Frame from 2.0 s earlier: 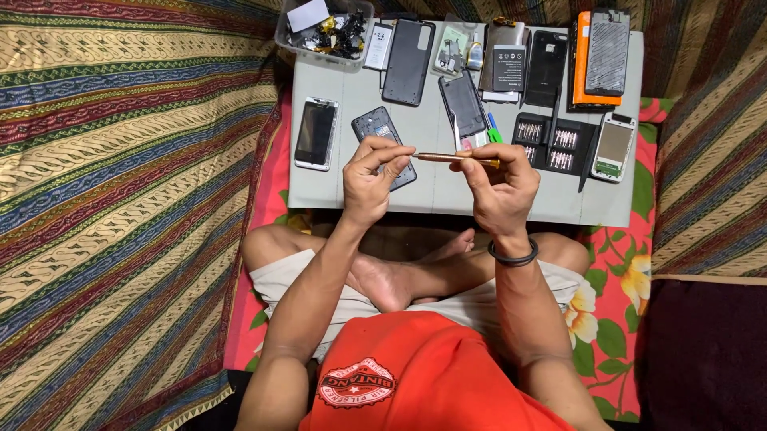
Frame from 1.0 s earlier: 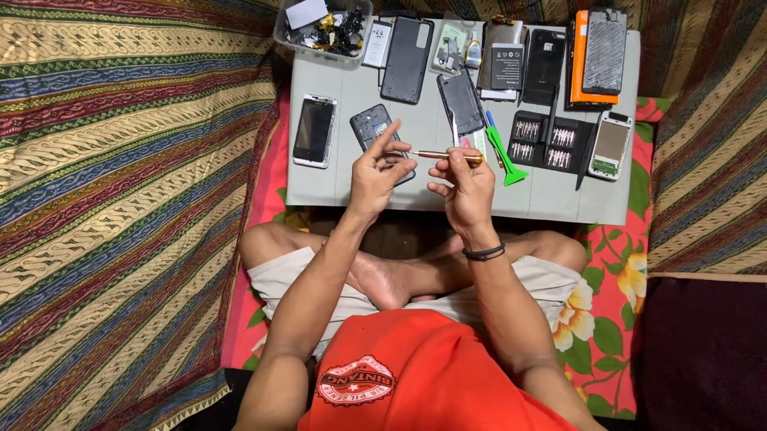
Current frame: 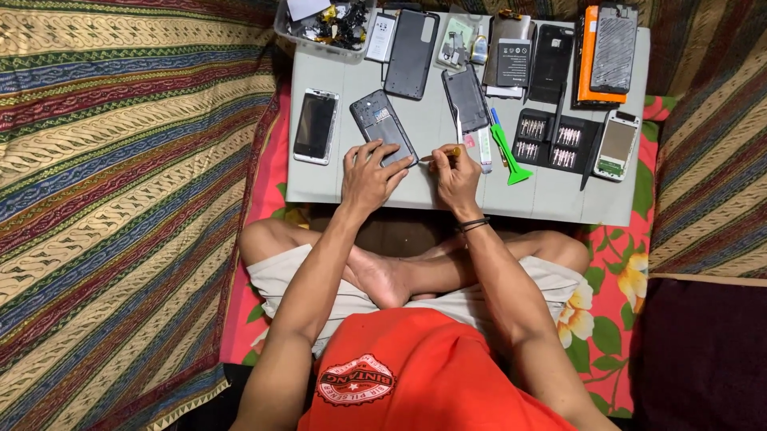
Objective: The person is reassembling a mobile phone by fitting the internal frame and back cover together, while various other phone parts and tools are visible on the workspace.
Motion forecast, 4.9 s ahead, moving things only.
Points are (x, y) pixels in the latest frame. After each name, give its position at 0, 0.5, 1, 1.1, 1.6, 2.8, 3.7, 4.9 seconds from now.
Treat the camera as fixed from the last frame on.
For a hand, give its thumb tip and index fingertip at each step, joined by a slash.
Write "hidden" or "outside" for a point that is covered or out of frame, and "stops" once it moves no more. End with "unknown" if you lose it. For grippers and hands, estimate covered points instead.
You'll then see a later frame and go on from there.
gold precision screwdriver: (439, 156) (421, 152) (416, 155) (417, 157) (420, 151) (417, 153) (430, 152) (480, 129)
left hand: (407, 171)/(411, 161) (407, 171)/(410, 163) (408, 170)/(411, 161) (407, 170)/(412, 161) (408, 169)/(411, 161) (405, 169)/(408, 156) (407, 165)/(408, 153) (429, 92)/(431, 93)
right hand: (435, 148)/(435, 155) (413, 151)/(421, 150) (418, 156)/(418, 138) (420, 155)/(420, 140) (415, 153)/(423, 136) (418, 158)/(424, 138) (427, 149)/(432, 139) (474, 128)/(511, 120)

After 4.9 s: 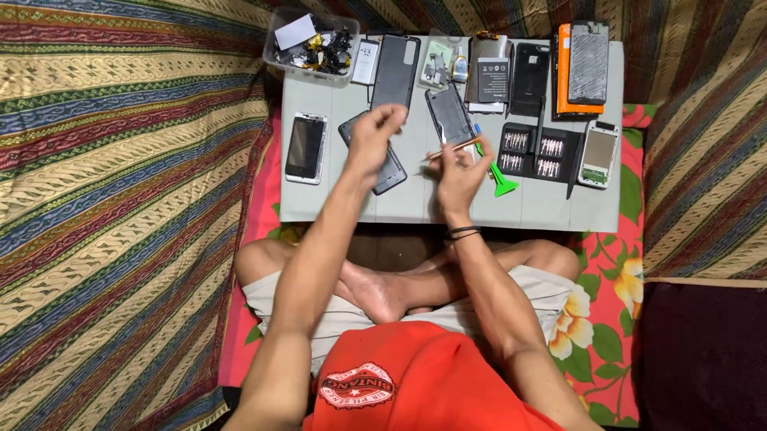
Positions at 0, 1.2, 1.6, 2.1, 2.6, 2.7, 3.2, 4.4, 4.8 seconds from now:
gold precision screwdriver: (454, 147) (471, 159) (449, 161) (413, 169) (402, 170) (399, 170) (388, 177) stops
left hand: (402, 116)/(405, 116) (418, 168)/(420, 164) (383, 183)/(384, 168) (380, 198)/(381, 186) stops
right hand: (448, 146)/(483, 137) (459, 164)/(527, 152) (440, 161)/(482, 148) (404, 173)/(427, 152) (396, 175)/(412, 154) (394, 175)/(406, 154) (389, 178)/(390, 159) (390, 176)/(393, 162) (389, 179)/(387, 164)

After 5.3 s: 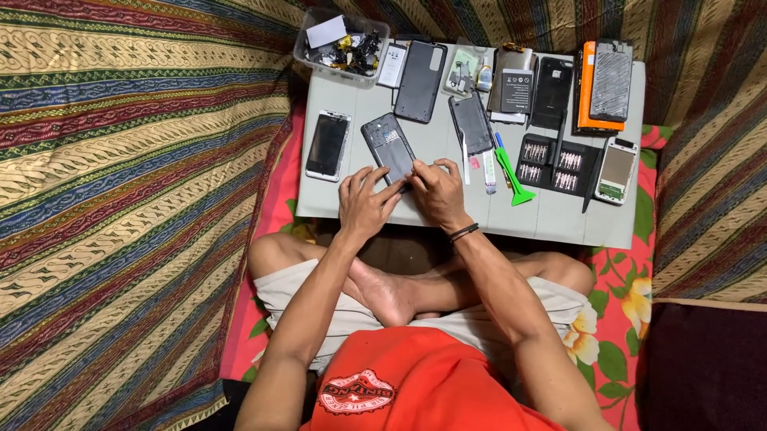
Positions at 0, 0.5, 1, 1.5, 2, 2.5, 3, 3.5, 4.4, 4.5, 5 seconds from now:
gold precision screwdriver: (410, 176) (410, 173) (454, 159) (457, 158) (461, 160) (497, 160) (490, 160) (478, 150) (449, 162) (454, 160) (446, 159)
left hand: (400, 194)/(402, 183) (400, 194)/(402, 182) (401, 120)/(402, 116) (409, 93)/(410, 93) (419, 101)/(418, 100) (429, 162)/(432, 157) (435, 164)/(436, 160) (420, 161)/(417, 143) (394, 184)/(393, 171) (397, 190)/(393, 171) (401, 195)/(393, 172)
right hand: (411, 174)/(416, 160) (408, 171)/(415, 159) (439, 166)/(475, 145) (439, 167)/(473, 145) (448, 161)/(483, 144) (480, 159)/(557, 152) (471, 164)/(541, 153) (475, 151)/(522, 140) (440, 166)/(472, 149) (445, 163)/(478, 147) (437, 164)/(469, 146)

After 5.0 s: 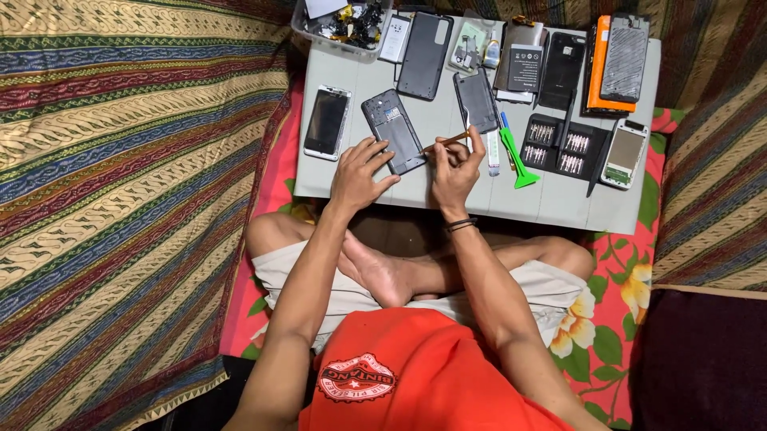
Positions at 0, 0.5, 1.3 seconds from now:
gold precision screwdriver: (449, 140) (431, 144) (422, 147)
right hand: (440, 145)/(474, 126) (420, 151)/(445, 130) (412, 157)/(433, 135)

